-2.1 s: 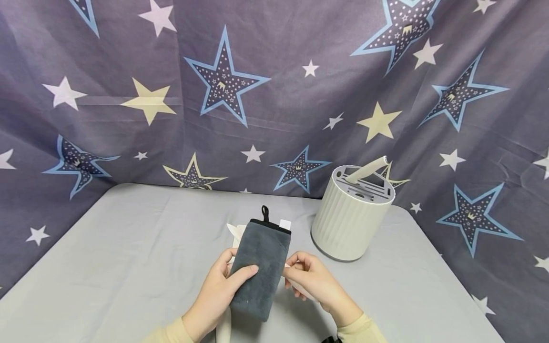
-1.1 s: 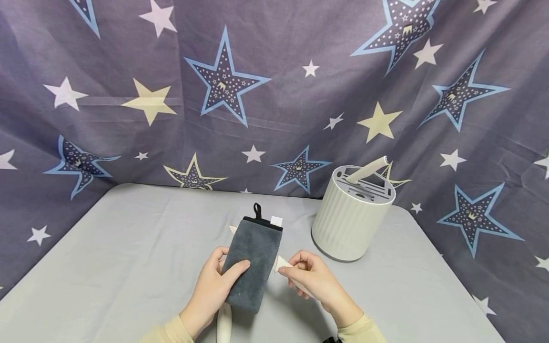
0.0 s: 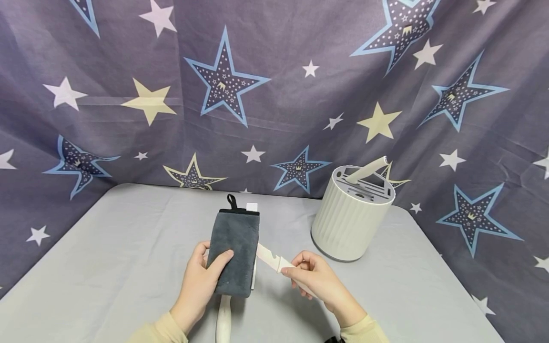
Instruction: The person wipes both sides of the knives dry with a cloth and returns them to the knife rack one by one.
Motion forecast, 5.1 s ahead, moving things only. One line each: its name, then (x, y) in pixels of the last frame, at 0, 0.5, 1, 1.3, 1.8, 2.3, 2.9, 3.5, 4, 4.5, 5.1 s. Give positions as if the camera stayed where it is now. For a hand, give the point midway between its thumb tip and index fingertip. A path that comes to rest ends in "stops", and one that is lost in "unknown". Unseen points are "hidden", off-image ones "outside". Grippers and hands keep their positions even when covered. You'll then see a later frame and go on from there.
dark gray cloth: (234, 252) (241, 258) (242, 259) (244, 260) (252, 268) (252, 267) (239, 259) (237, 256) (248, 262) (255, 267) (254, 268)
left hand: (222, 246) (229, 252) (230, 250) (232, 252) (241, 258) (240, 257) (228, 251) (224, 248) (236, 253) (243, 258) (242, 259)

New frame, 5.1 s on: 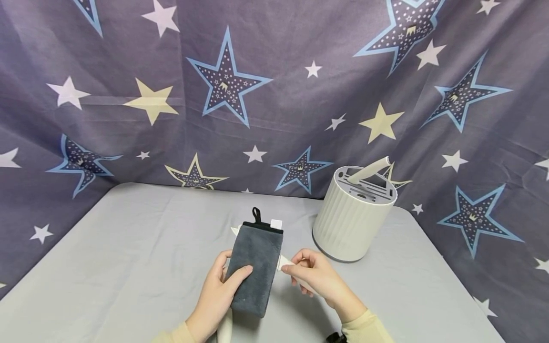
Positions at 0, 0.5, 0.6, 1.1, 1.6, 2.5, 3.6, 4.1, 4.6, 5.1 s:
dark gray cloth: (256, 268) (246, 263) (245, 263) (234, 254) (222, 246) (239, 257) (253, 264) (257, 267) (264, 273) (277, 286)
small pale pink knife: (284, 263) (282, 264) (282, 264) (284, 266) (287, 258) (279, 250) (270, 255) (273, 252) (279, 245) (290, 234)
left hand: (243, 259) (235, 254) (233, 253) (221, 246) (209, 241) (227, 250) (248, 258) (253, 262) (260, 269) (270, 281)
right hand: (280, 268) (283, 271) (283, 271) (284, 274) (285, 267) (269, 258) (261, 262) (264, 259) (271, 250) (282, 239)

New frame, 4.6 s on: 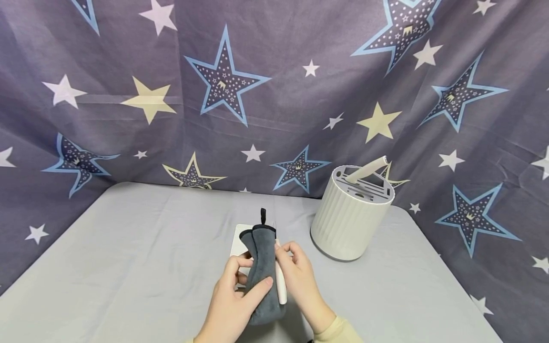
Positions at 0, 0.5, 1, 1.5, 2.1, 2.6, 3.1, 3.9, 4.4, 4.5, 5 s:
dark gray cloth: (262, 272) (275, 285) (273, 281) (263, 271) (260, 266) (267, 273) (276, 285) (275, 284) (273, 281) (272, 280) (267, 273)
small pale pink knife: (277, 244) (288, 233) (284, 236) (275, 243) (273, 245) (280, 240) (289, 233) (298, 229) (297, 230) (296, 231) (290, 235)
left hand: (258, 268) (268, 280) (265, 274) (255, 265) (252, 261) (258, 268) (265, 277) (260, 276) (258, 272) (257, 272) (253, 266)
right hand: (269, 249) (280, 239) (275, 243) (268, 249) (266, 250) (272, 246) (280, 239) (289, 235) (292, 235) (294, 236) (286, 236)

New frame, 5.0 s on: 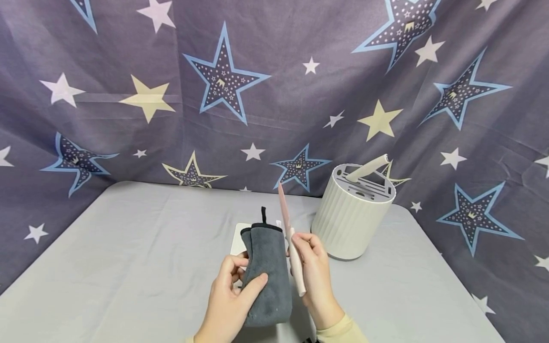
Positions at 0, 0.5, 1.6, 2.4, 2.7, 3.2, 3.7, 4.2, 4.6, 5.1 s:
dark gray cloth: (267, 272) (266, 270) (258, 263) (277, 288) (282, 294) (278, 287) (269, 276) (275, 284) (283, 294) (287, 299)
small pale pink knife: (290, 234) (280, 237) (274, 245) (293, 232) (299, 227) (294, 231) (286, 236) (292, 232) (302, 227) (306, 221)
left hand: (253, 266) (256, 264) (248, 257) (264, 279) (268, 287) (263, 279) (254, 271) (261, 276) (268, 289) (273, 294)
right hand: (286, 236) (276, 236) (268, 245) (287, 230) (293, 228) (289, 231) (281, 237) (286, 236) (294, 230) (296, 229)

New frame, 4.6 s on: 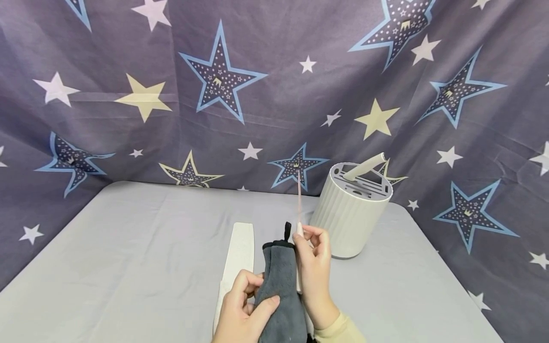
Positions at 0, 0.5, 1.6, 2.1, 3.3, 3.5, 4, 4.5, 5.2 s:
dark gray cloth: (280, 293) (285, 298) (243, 270) (234, 268) (229, 267) (228, 267) (223, 270) (219, 269) (212, 261)
small pale pink knife: (299, 226) (303, 220) (349, 195) (386, 191) (415, 184) (407, 181) (388, 183) (376, 185) hidden
left hand: (265, 289) (271, 294) (227, 261) (216, 259) (211, 258) (210, 258) (205, 260) (200, 260) (194, 253)
right hand: (291, 229) (294, 228) (346, 202) (386, 195) (417, 182) (409, 180) (390, 180) (375, 183) (371, 178)

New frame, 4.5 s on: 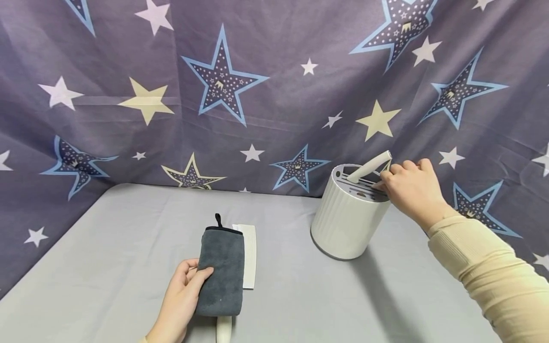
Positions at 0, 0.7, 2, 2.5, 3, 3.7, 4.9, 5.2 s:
dark gray cloth: (221, 271) (215, 263) (201, 259) (199, 260) (200, 260) (202, 262) (205, 263) (209, 265)
small pale pink knife: (378, 186) hidden (389, 177) stops
large white cleaver knife: (248, 272) (248, 272) (248, 272) (248, 272) (240, 275) (243, 276) (264, 261) (269, 253)
left hand: (203, 262) (197, 254) (182, 252) (181, 253) (182, 253) (184, 254) (185, 253) (199, 254)
right hand: (377, 184) (373, 180) (257, 276) (228, 301) (217, 311) (224, 306) (251, 277) (257, 276)

